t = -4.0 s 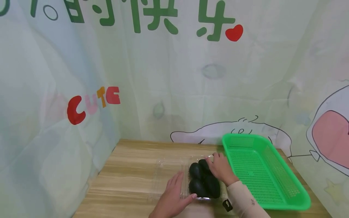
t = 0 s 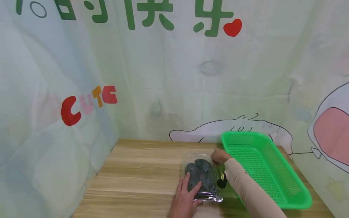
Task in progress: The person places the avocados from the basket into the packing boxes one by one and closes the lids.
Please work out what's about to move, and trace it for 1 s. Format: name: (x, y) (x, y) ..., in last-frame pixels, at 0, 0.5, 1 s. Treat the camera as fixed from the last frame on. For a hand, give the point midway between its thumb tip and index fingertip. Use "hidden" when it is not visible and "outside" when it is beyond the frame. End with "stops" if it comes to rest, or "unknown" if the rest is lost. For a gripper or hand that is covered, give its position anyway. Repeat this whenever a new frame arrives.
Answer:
right hand: (206, 158) (206, 158) (207, 171)

